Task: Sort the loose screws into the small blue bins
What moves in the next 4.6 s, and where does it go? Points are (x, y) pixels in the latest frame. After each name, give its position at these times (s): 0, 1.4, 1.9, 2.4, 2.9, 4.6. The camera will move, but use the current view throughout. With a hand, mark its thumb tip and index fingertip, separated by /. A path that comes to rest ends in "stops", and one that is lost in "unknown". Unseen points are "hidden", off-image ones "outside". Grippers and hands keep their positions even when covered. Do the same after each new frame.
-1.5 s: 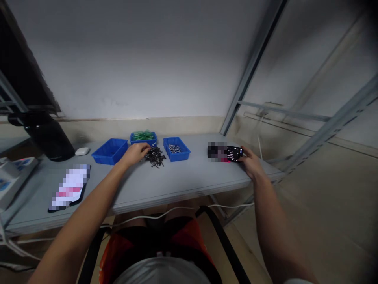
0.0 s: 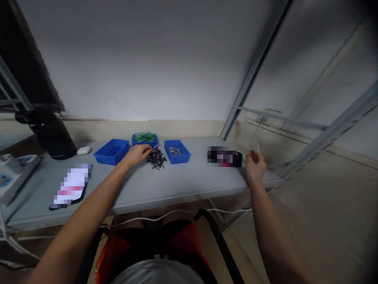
left hand: (152, 151)/(153, 153) (152, 144)/(153, 145) (148, 153)/(148, 153) (142, 159)/(143, 160) unknown
right hand: (249, 155)/(251, 150) (158, 146)/(156, 148) (173, 137)/(172, 140) (182, 135)/(181, 137) (210, 135)/(209, 133) (230, 155)/(237, 150)

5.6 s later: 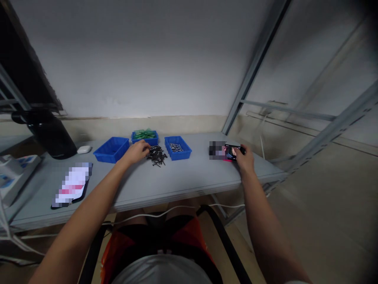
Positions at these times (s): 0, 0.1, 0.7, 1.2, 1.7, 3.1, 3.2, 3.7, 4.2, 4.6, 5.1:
left hand: (148, 149)/(151, 149) (148, 149)/(151, 149) (148, 150)/(151, 150) (148, 149)/(152, 150) (147, 147)/(151, 148) (151, 142)/(150, 137) (151, 141)/(151, 140) (153, 146)/(153, 146) (150, 142)/(151, 143) (149, 140)/(150, 141) (153, 145)/(155, 147)
right hand: (235, 148)/(239, 145) (235, 148)/(239, 145) (231, 149)/(239, 145) (233, 149)/(239, 145) (234, 150)/(239, 146) (153, 142)/(151, 145) (153, 142)/(151, 145) (154, 143)/(151, 145) (155, 145)/(153, 147) (155, 142)/(154, 145) (158, 138)/(156, 140)

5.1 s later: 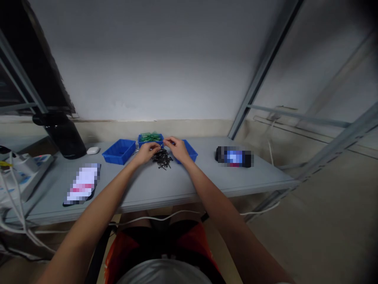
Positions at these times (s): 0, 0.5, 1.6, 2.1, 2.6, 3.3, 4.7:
left hand: (160, 147)/(161, 149) (157, 144)/(159, 145) (149, 152)/(150, 152) unknown
right hand: (164, 141)/(163, 143) (162, 149)/(160, 150) unknown

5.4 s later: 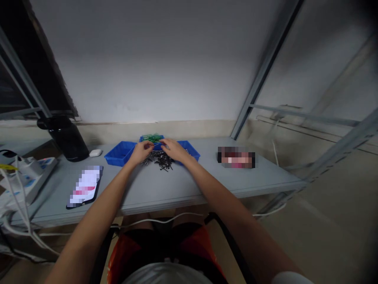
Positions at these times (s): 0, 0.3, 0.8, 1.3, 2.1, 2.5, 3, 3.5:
right hand: (162, 146)/(158, 143) (160, 151)/(157, 151) (163, 147)/(160, 147) (237, 156)/(249, 147) (158, 147)/(155, 149) (157, 148)/(156, 152) (161, 146)/(158, 147) (162, 148)/(160, 149)

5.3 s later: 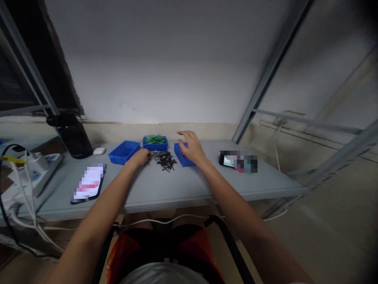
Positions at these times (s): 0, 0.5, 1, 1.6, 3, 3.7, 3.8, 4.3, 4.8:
small silver screw: hidden hidden hidden hidden (162, 146) (164, 148) (166, 155) (163, 178) (162, 180)
right hand: (180, 140)/(176, 133) (161, 150)/(157, 149) (167, 144)/(163, 144) (161, 153)/(158, 153) (162, 148)/(160, 147) (166, 149)/(163, 149) (167, 157)/(164, 157) (166, 179)/(160, 179) (164, 180)/(162, 182)

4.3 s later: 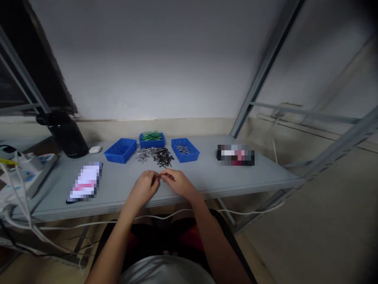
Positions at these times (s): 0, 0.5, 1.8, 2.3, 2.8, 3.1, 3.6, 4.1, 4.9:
left hand: (158, 180)/(160, 182) (157, 178)/(159, 179) (157, 177)/(157, 177) (157, 177)/(158, 177) (159, 180)/(161, 180) (157, 180)/(159, 180) (154, 176)/(155, 176) stops
right hand: (163, 177)/(157, 177) (161, 178)/(158, 180) (156, 174)/(157, 179) (158, 175)/(156, 179) (156, 176)/(153, 173) (158, 175)/(157, 174) (154, 179)/(153, 182) (155, 178)/(155, 181) (159, 172)/(159, 174)

